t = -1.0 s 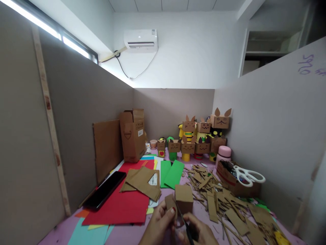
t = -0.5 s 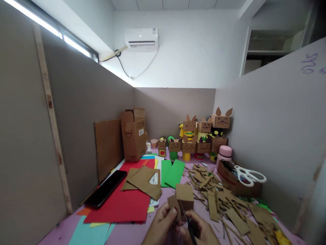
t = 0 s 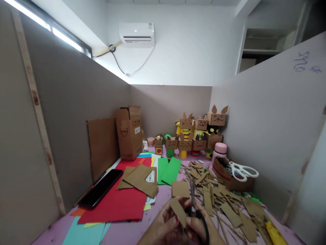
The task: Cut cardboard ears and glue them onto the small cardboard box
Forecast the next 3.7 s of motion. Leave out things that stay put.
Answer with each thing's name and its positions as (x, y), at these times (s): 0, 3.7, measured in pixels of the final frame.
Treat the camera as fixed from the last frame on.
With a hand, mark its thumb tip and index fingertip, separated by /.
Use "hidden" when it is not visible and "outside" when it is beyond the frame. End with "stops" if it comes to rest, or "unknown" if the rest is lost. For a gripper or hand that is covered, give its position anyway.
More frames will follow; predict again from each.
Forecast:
black-handled scissors: (194, 210) (182, 222)
rounded cardboard piece: (179, 212) (164, 206)
left hand: (178, 218)/(182, 207) (172, 207)/(168, 212)
right hand: (184, 219)/(183, 210) (176, 227)/(176, 227)

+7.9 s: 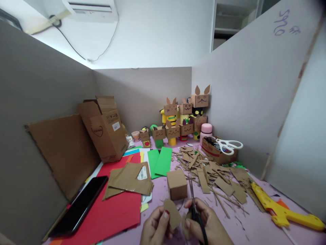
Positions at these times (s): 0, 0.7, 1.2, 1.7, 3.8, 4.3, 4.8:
black-handled scissors: (195, 210) (202, 205) (207, 195) (209, 195) (200, 207) (194, 213) (191, 220)
rounded cardboard piece: (172, 213) (170, 212) (191, 200) (193, 200) hidden (179, 220) (176, 229)
leaf-shaped cardboard ear: (185, 227) (187, 227) (184, 221) (182, 217) hidden hidden hidden
right hand: (182, 222)/(186, 209) (189, 206)/(192, 198) (194, 198)/(198, 190) (195, 199)/(199, 190) (185, 215)/(190, 207) (181, 232)/(183, 215) (178, 239)/(181, 222)

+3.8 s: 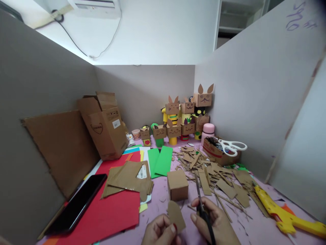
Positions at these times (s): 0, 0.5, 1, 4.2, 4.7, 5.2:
black-handled scissors: (202, 210) (196, 217) (192, 223) (189, 220) (190, 218) (192, 217)
rounded cardboard piece: hidden (179, 224) (176, 232) (175, 229) (176, 226) (174, 227)
right hand: (186, 218)/(191, 210) (181, 236)/(184, 218) (178, 244)/(182, 225) (179, 244)/(180, 218) (181, 243)/(181, 216) (178, 236)/(182, 214)

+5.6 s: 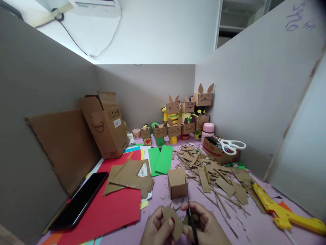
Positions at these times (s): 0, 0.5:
left hand: (175, 217)/(174, 224) (166, 207)/(173, 216)

